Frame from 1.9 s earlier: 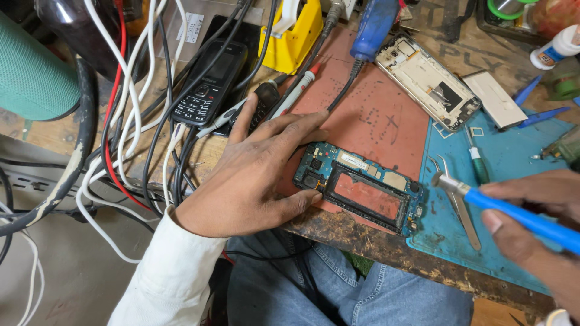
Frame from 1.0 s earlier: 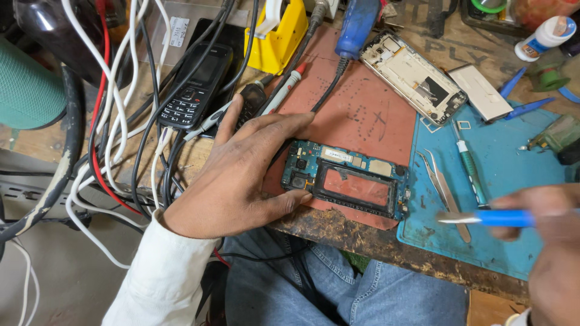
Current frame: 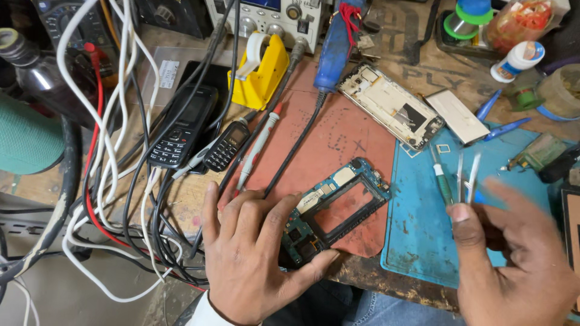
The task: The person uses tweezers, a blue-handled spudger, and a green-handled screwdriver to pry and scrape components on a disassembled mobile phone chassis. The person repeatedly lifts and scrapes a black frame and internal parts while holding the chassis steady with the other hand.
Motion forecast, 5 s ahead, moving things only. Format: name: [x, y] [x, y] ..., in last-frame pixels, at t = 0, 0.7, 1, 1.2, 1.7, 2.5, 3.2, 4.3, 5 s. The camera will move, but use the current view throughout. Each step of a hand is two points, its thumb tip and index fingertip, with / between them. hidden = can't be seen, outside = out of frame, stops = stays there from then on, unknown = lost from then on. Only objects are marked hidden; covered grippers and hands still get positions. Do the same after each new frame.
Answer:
phone chassis with blue circuit board: [332, 213] [320, 220] [320, 222] [320, 222] [314, 220] [328, 217] stops
curved metal tweezers: [465, 195] [377, 248] [369, 247] [366, 246] [320, 298] [371, 250] [369, 252] [378, 240] [395, 244]
left hand: [334, 253]/[291, 194] [293, 282]/[254, 199] [293, 287]/[255, 207] [294, 286]/[257, 208] [267, 286]/[266, 273] [309, 280]/[270, 242] [305, 283]/[289, 242] stops
right hand: [457, 214]/[473, 197] [360, 247]/[367, 231] [347, 244]/[360, 222] [346, 243]/[357, 222] [316, 303]/[304, 285] [342, 246]/[348, 227] [343, 245]/[352, 225] [350, 234]/[357, 216] [358, 242]/[364, 223]

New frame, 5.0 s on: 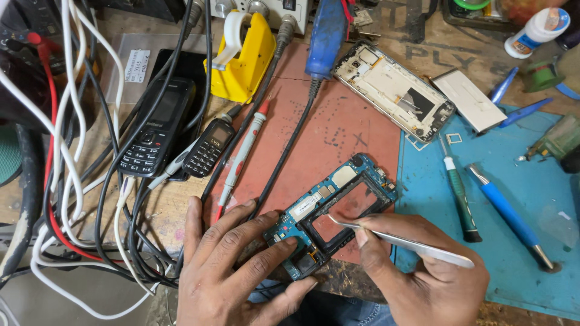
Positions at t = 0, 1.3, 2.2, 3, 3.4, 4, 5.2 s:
curved metal tweezers: [401, 242] [389, 250] [388, 245] [390, 236] [384, 241] [382, 251] [379, 249]
right hand: [361, 240]/[366, 219] [352, 246]/[361, 224] [351, 245]/[361, 219] [358, 235]/[363, 214] [350, 236]/[354, 220] [350, 246]/[357, 223] [357, 236]/[363, 215]

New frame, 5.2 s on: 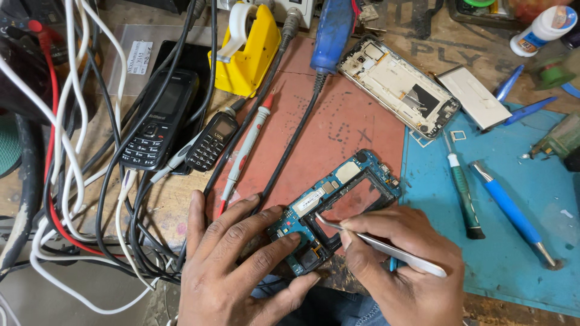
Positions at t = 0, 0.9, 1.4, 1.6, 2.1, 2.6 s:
curved metal tweezers: [381, 245] [401, 232] [387, 243] [393, 240] stops

